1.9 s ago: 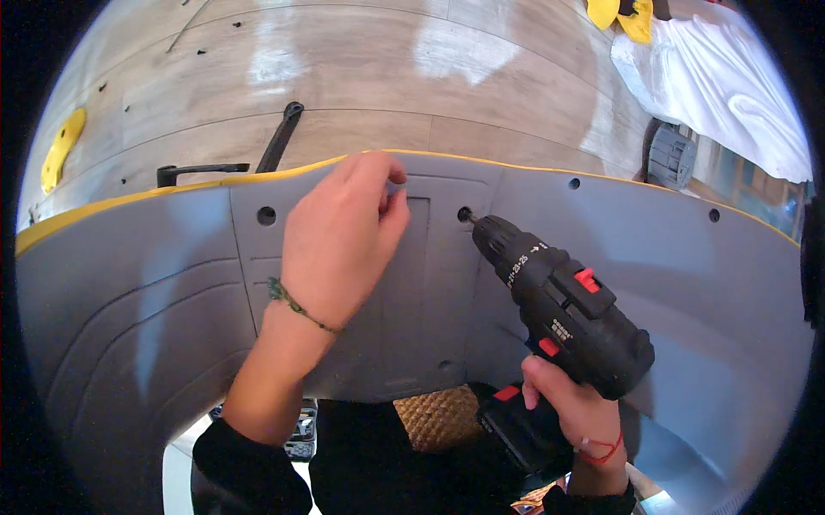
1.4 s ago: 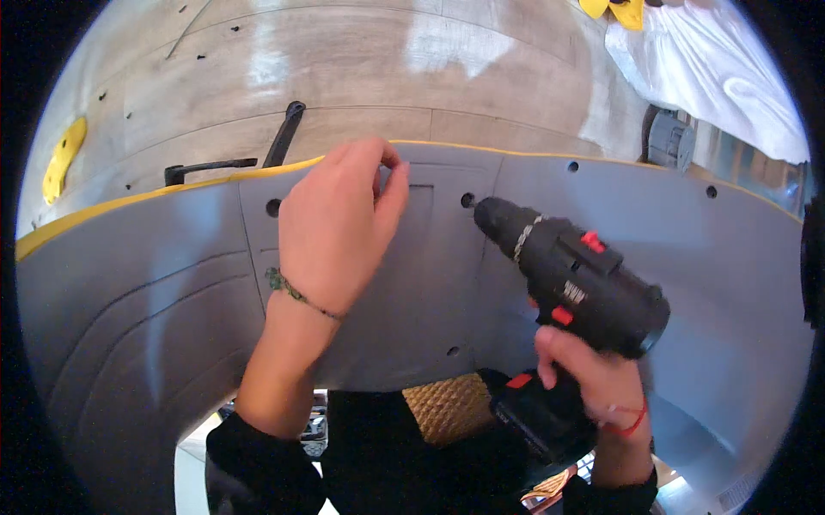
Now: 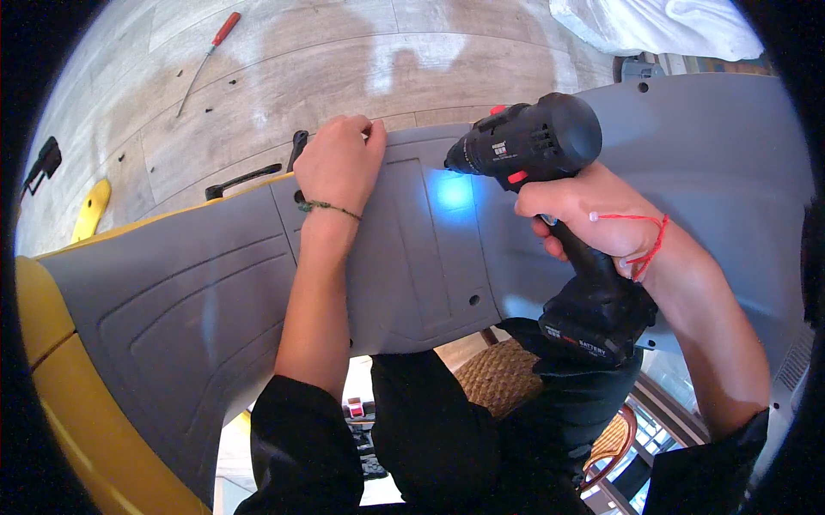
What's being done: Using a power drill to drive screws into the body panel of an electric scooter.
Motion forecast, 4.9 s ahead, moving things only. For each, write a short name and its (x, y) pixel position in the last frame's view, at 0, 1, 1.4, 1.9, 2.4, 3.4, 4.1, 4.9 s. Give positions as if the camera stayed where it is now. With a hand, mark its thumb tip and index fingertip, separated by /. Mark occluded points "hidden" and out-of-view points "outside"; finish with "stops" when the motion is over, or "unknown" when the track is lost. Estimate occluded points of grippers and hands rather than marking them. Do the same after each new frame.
black cordless power drill: (531, 144) (533, 149) (533, 151) (541, 162) (588, 233) (574, 283) (576, 277) (549, 181)
left hand: (377, 124)/(364, 135) (393, 127)/(379, 130) (420, 145)/(416, 142) (438, 164)/(437, 159) (445, 176)/(445, 167) (439, 172)/(443, 164) (438, 171)/(443, 160) (384, 108)/(377, 116)
right hand: (522, 207)/(519, 206) (524, 207)/(520, 201) (520, 209)/(522, 211) (530, 217)/(526, 222) (566, 285)/(556, 273) (550, 335)/(540, 309) (548, 327)/(539, 301) (534, 232)/(536, 239)

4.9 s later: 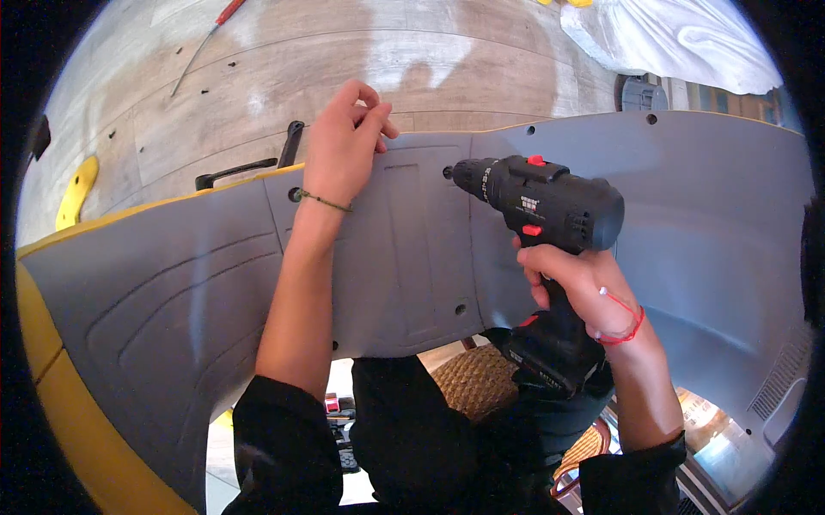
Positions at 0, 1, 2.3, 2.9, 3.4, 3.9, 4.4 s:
black cordless power drill: (547, 203) (545, 197) (508, 142) (545, 173) (540, 193) (544, 187) (536, 161)
right hand: (527, 252)/(527, 258) (529, 246)/(522, 244) (505, 211)/(513, 208) (523, 157)/(507, 209) (533, 175)/(491, 232) (520, 204)/(504, 235) (513, 209)/(512, 218)

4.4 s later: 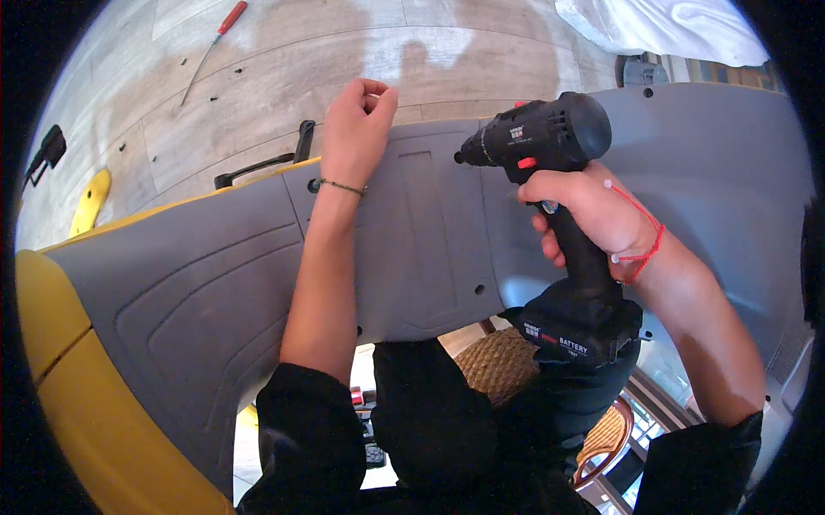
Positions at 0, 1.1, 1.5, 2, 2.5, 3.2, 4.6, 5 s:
black cordless power drill: (541, 139) (542, 137) (538, 132) (537, 149) (633, 197) (572, 328) (580, 496) (586, 472)
left hand: (392, 91)/(383, 96) (394, 88)/(384, 90) (393, 89)/(383, 91) (394, 88)/(383, 92) (391, 96)/(385, 99) (417, 120)/(404, 120) outside outside
right hand: (524, 184)/(524, 195) (525, 185)/(532, 197) (523, 186)/(530, 194) (523, 201)/(527, 209) (609, 251)/(595, 246) (553, 377)/(558, 386) (562, 505)/(561, 504) (560, 488)/(556, 488)

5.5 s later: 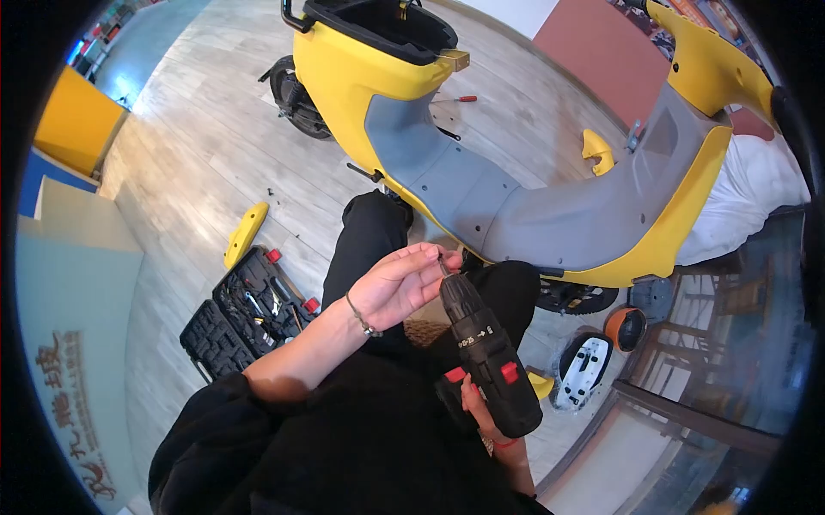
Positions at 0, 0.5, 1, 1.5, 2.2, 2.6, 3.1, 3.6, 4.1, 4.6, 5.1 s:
black cordless power drill: (492, 366) (521, 257) (507, 137) (494, 137) (488, 142) (496, 153) (499, 156) (499, 147) (499, 147) (502, 147) (507, 148)
small black screw: (440, 256) (482, 209) (471, 184) (464, 167) hidden hidden hidden hidden hidden hidden hidden
left hand: (427, 248)/(440, 252) (475, 202)/(481, 208) (467, 162)/(475, 158) (460, 170)/(466, 163) (467, 170)/(470, 171) (474, 167)/(467, 168) (472, 165)/(478, 168) (473, 165)/(461, 166) stops
right hand: (460, 390)/(461, 381) (496, 275)/(497, 265) (496, 148)/(495, 155) (495, 145)/(497, 151) (490, 147)/(493, 153) (496, 164)/(499, 166) (496, 169)/(499, 170) (494, 157)/(497, 159) stops

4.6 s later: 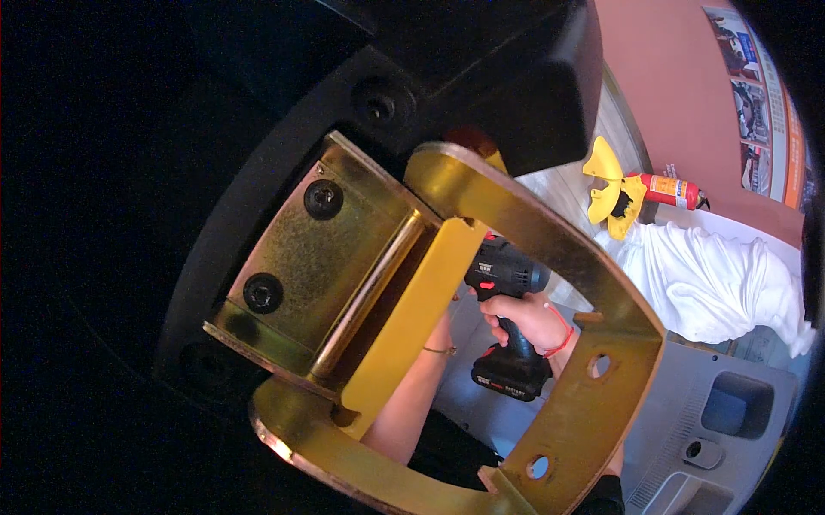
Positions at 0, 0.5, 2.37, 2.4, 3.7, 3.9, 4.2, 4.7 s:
black cordless power drill: (500, 272) (509, 272) (501, 274) (501, 275) (485, 297) (484, 297) (482, 293) (500, 282)
left hand: (441, 265)/(412, 244) (439, 266)/(411, 246) (435, 269)/(412, 246) (434, 270)/(412, 246) (425, 272)/(405, 235) (428, 270)/(410, 233) (423, 270)/(412, 235) (438, 274)/(413, 239)
right hand: (485, 306)/(484, 300) (483, 304)/(482, 301) (480, 308)/(476, 305) (479, 310)/(477, 309) (462, 323)/(463, 334) (459, 325)/(461, 337) (460, 326)/(462, 330) (472, 316)/(469, 303)

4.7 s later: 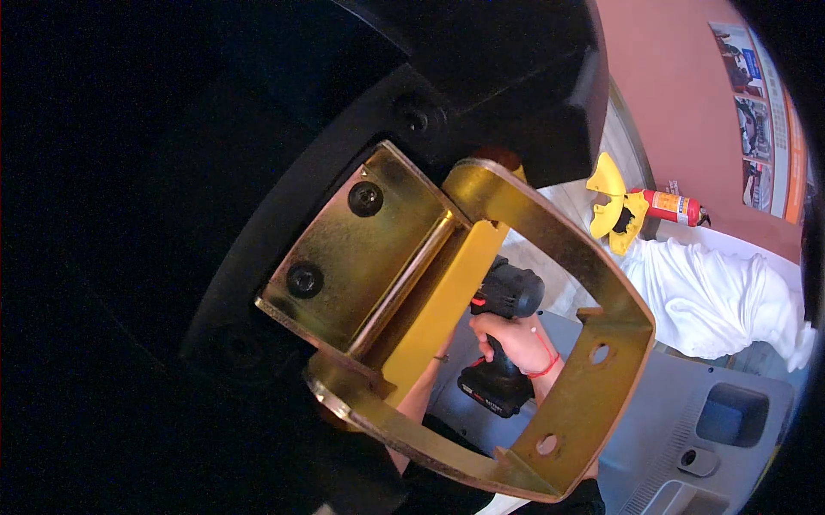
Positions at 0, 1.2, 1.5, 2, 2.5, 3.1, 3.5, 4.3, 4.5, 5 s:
black cordless power drill: (505, 291) (515, 276) (524, 257) (520, 259) (517, 266) (513, 273) (522, 344) (529, 334) (524, 335) (478, 267)
left hand: (443, 282)/(419, 247) (441, 267)/(427, 241) (445, 264)/(429, 239) (455, 265)/(435, 238) (451, 267)/(423, 241) (439, 261)/(417, 240) (439, 260)/(440, 231) (432, 265)/(438, 242) (426, 263)/(441, 253) (441, 253)/(472, 240)
right hand: (477, 324)/(474, 311) (473, 306)/(470, 292) (476, 294)/(471, 281) (485, 298)/(480, 288) (484, 301)/(483, 294) (478, 299)/(478, 296) (466, 280)/(464, 275) (464, 273)/(462, 269) (472, 272)/(469, 272) (479, 298)/(480, 299)

